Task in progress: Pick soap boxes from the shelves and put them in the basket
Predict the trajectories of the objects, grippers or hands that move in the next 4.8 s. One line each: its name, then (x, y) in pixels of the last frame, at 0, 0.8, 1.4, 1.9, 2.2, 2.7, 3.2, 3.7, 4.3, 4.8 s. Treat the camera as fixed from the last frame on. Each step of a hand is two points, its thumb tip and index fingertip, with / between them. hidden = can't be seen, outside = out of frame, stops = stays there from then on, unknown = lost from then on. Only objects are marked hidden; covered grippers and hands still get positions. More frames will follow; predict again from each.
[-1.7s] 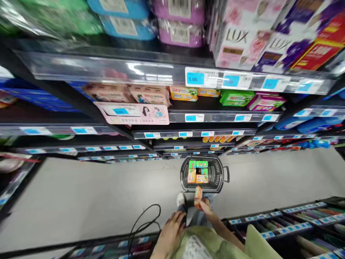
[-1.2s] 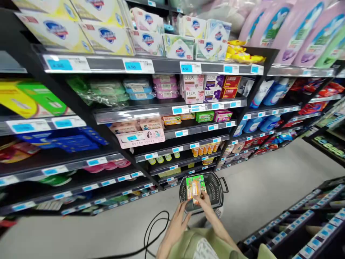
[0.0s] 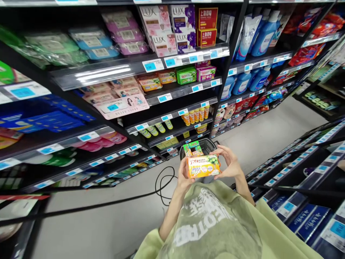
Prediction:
left hand: (194, 180)/(189, 157) (194, 175)/(191, 155) (187, 171)/(190, 155) (186, 172)/(188, 156) (186, 172)/(187, 156) (188, 172)/(189, 156) (189, 168)/(192, 155) stops
right hand: (213, 182)/(215, 145) (212, 179)/(216, 146) (209, 174)/(209, 150) (207, 174)/(208, 151) (207, 175)/(208, 150) (209, 176)/(210, 151) (211, 174)/(212, 150) (211, 174)/(212, 151) (211, 174)/(210, 152) (209, 174)/(208, 154)

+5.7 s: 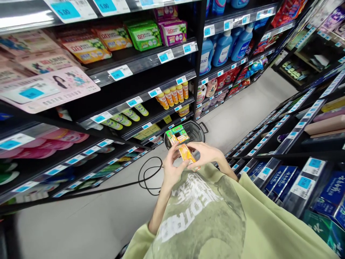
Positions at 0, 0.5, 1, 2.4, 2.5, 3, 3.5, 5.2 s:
orange and white soap bar: (187, 155) (193, 149) (195, 151) (195, 149) (195, 149) (195, 149) (195, 147) (198, 146)
left hand: (188, 158)/(178, 142) (194, 163)/(179, 144) (191, 170)/(173, 147) (190, 166)/(174, 148) (190, 165)/(174, 148) (189, 165)/(174, 148) (188, 161)/(175, 144) (194, 161)/(179, 144)
right hand: (187, 168)/(183, 150) (196, 162)/(196, 137) (211, 167)/(204, 137) (210, 166)/(205, 138) (210, 166)/(205, 138) (209, 165)/(205, 138) (207, 164)/(205, 137) (199, 159)/(193, 138)

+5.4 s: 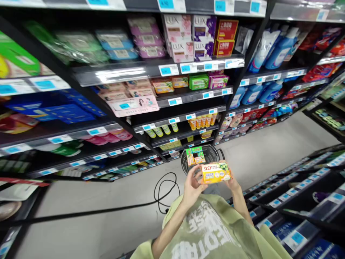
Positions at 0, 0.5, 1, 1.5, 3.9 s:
orange and white soap bar: (216, 173) (207, 170) (191, 174) (191, 168) (180, 86)
left hand: (207, 185)/(199, 166) (194, 175)/(194, 162) (184, 167)/(190, 169) (185, 161)/(186, 161) (179, 165)/(183, 166)
right hand: (229, 182)/(214, 164) (217, 177)/(212, 163) (194, 180)/(192, 165) (198, 174)/(189, 162) (184, 85)/(183, 82)

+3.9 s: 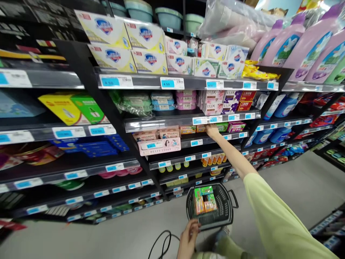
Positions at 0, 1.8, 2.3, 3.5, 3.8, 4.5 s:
orange and white soap bar: (210, 206) (209, 211) (194, 223) (214, 224) (220, 234) (243, 249)
left hand: (197, 224)/(199, 222) (205, 234)/(206, 235) (193, 230)/(185, 221) (190, 213)/(200, 209) (193, 216)/(205, 212) (206, 235)/(215, 226)
right hand: (206, 129)/(204, 125) (213, 217)/(208, 210) (197, 234)/(192, 219) (220, 247)/(222, 209) (229, 258)/(227, 214) outside/(234, 214)

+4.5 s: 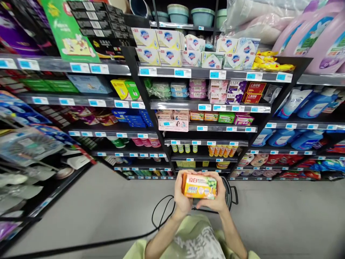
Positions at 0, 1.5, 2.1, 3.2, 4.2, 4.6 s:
orange and white soap bar: (199, 186) (207, 178) (207, 172) (206, 171) (212, 176) (212, 174)
left hand: (180, 174)/(190, 175) (193, 200)/(185, 166) (195, 181)/(184, 163) (211, 186)/(202, 166) (207, 194)/(194, 169) (205, 188)/(193, 166)
right hand: (196, 206)/(207, 174) (210, 199)/(216, 163) (213, 180)/(215, 160) (199, 185)/(205, 161) (229, 193)/(215, 162) (217, 188)/(215, 156)

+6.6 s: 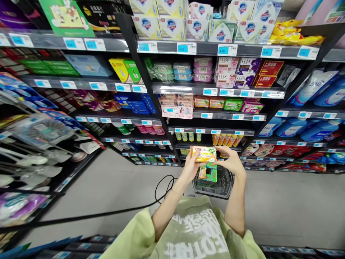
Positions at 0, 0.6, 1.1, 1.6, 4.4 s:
orange and white soap bar: (204, 155) (200, 152) (205, 128) (207, 103) (201, 104)
left hand: (200, 149)/(201, 148) (190, 145)/(195, 145) (191, 147)/(188, 142) (199, 154)/(198, 148) (205, 178)/(202, 173)
right hand: (212, 163)/(214, 147) (201, 162)/(197, 146) (207, 132)/(206, 124) (206, 105)/(207, 100) (207, 172)/(203, 176)

